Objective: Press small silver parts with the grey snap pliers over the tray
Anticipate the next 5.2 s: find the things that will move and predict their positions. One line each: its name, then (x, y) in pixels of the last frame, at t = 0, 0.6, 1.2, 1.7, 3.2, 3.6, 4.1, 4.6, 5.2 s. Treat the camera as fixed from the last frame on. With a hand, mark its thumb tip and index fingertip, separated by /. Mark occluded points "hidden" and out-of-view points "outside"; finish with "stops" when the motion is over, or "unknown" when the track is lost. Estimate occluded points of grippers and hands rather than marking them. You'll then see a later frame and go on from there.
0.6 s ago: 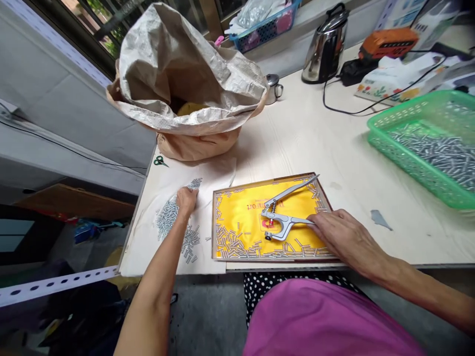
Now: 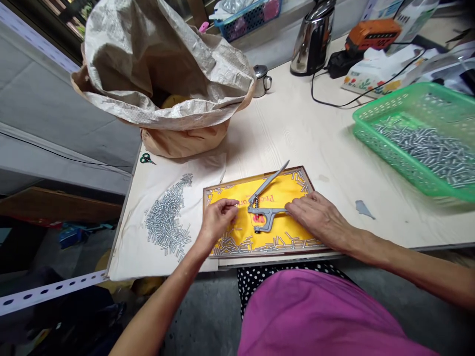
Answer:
grey snap pliers: (267, 209) (269, 210) (268, 211) (268, 214) (257, 218) (268, 211) stops
small silver part: (238, 205) (256, 223) (256, 226) (257, 228) hidden hidden hidden hidden hidden
small silver part: hidden hidden hidden hidden hidden hidden hidden (188, 187) (257, 221)
left hand: (236, 208)/(236, 204) (259, 221)/(253, 223) (260, 228)/(250, 227) (260, 228)/(251, 230) (252, 190)/(257, 186) (187, 185)/(189, 184) (189, 187)/(191, 188) (188, 189)/(189, 191) (261, 219)/(255, 222)
right hand: (294, 212)/(292, 218) (293, 212)/(289, 216) (290, 212)/(288, 215) (280, 217)/(272, 190) (279, 217)/(279, 221) (293, 213)/(293, 219) (293, 213)/(293, 218) (291, 213)/(292, 217) (296, 213)/(289, 215)

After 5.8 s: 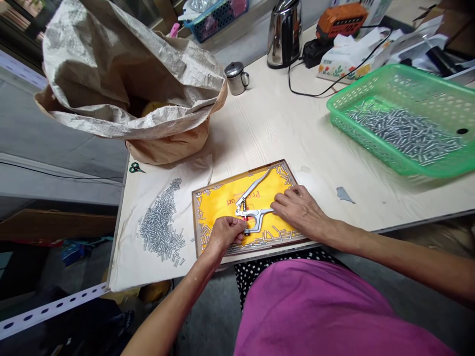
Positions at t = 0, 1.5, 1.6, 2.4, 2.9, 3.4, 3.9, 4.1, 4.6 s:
small silver part: hidden hidden hidden hidden hidden (196, 202) (218, 214) (198, 224) (184, 241)
left hand: (250, 223)/(245, 227) (259, 202)/(255, 195) (255, 198)/(251, 188) (171, 193)/(173, 193) (178, 192)/(180, 191) (198, 204)/(198, 200) (217, 219)/(218, 211) (196, 227)/(198, 222) (183, 242)/(186, 236)
right hand: (275, 209)/(274, 209) (265, 197)/(264, 193) (265, 198)/(260, 190) (289, 215)/(288, 220) (287, 216)/(288, 220) (266, 211)/(260, 205) (218, 215)/(225, 224) (199, 222)/(206, 228) (218, 215)/(220, 216)

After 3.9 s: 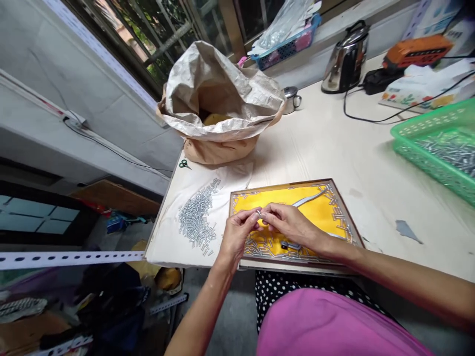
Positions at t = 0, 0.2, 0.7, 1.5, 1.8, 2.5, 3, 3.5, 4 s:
grey snap pliers: (305, 215) (305, 215) (305, 215) (302, 222) (302, 222) (300, 223) (298, 224) (301, 222) (306, 214)
small silver part: (260, 212) (239, 217) (222, 229) (282, 234) (283, 235) (282, 237) (282, 239) hidden hidden
left hand: (261, 215)/(259, 210) (240, 218)/(238, 215) (224, 230)/(223, 226) (286, 232)/(280, 238) (286, 234)/(278, 243) (288, 236)/(277, 246) (291, 237)/(277, 247) (290, 231)/(284, 222) (300, 217)/(297, 211)
right hand: (260, 213)/(264, 223) (240, 216)/(244, 223) (257, 214)/(257, 216) (313, 223)/(315, 229) (313, 224)/(313, 229) (309, 223)/(310, 228) (305, 226)/(293, 197) (306, 225)/(305, 208) (307, 208)/(303, 212)

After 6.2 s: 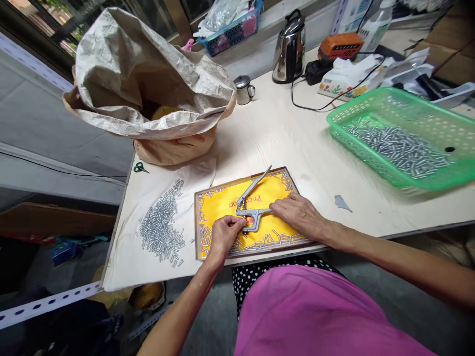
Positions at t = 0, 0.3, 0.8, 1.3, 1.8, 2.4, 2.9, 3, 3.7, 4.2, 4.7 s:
grey snap pliers: (255, 209) (255, 209) (257, 212) (256, 212) (256, 213) (262, 207) (248, 214) (248, 218) (248, 212) (252, 212) (248, 205)
small silver part: hidden hidden hidden hidden hidden hidden hidden hidden hidden (177, 195) (194, 212)
left hand: (246, 219)/(244, 224) (248, 221)/(245, 227) (250, 226)/(242, 233) (248, 225)/(243, 232) (247, 225)/(242, 234) (266, 208)/(260, 195) (253, 205)/(251, 199) (245, 202)/(246, 200) (177, 195)/(180, 193) (180, 197)/(181, 197) (197, 217)/(194, 213)
right hand: (277, 210)/(276, 215) (277, 210)/(275, 215) (270, 219)/(262, 197) (269, 216)/(256, 191) (271, 215)/(259, 192) (267, 207)/(264, 195) (258, 213)/(252, 196) (259, 212)/(253, 202) (275, 214)/(275, 220) (274, 215)/(275, 219) (202, 215)/(203, 211)

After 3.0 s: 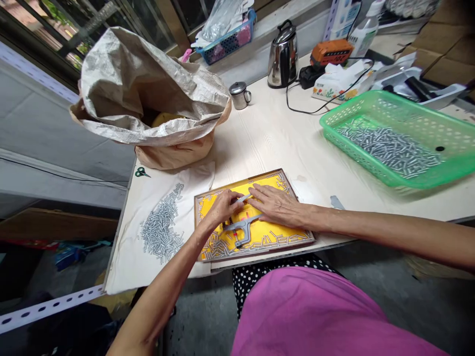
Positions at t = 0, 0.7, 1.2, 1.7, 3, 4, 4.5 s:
grey snap pliers: (244, 220) (244, 213) (249, 213) (243, 206) (250, 214) (245, 214) (245, 215)
small silver part: hidden hidden (176, 199) (191, 215) (222, 226) (237, 227) (237, 230)
left hand: (242, 204)/(243, 202) (176, 198)/(179, 197) (179, 200)/(180, 200) (194, 220)/(192, 216) (224, 228)/(221, 228) (241, 227)/(238, 232) (245, 229)/(237, 234)
right hand: (256, 213)/(249, 204) (270, 215)/(271, 220) (270, 216)/(272, 220) (198, 217)/(200, 214) (262, 219)/(263, 215) (258, 213)/(258, 215) (260, 217)/(245, 191)

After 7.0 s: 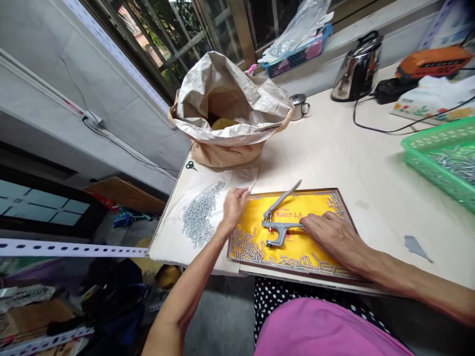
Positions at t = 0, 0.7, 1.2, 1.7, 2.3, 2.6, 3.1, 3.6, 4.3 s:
grey snap pliers: (281, 223) (286, 228) (287, 226) (287, 226) (311, 199) (317, 196) (301, 204) (292, 218) (288, 224)
small silver part: hidden hidden (255, 217) (272, 229) hidden hidden hidden (272, 223) (277, 237)
left hand: (247, 193)/(249, 191) (218, 195)/(220, 197) (252, 216)/(255, 217) (270, 226)/(267, 231) (312, 227)/(302, 228) (312, 230)/(314, 230) (280, 243)/(288, 239) (274, 224)/(271, 225) (280, 236)/(274, 241)
right hand: (309, 227)/(307, 235) (304, 236)/(305, 236) (308, 235)/(307, 238) (308, 232)/(306, 237) (334, 220)/(326, 212) (338, 219)/(330, 209) (326, 221)/(317, 214) (319, 227)/(309, 226) (311, 233)/(306, 233)

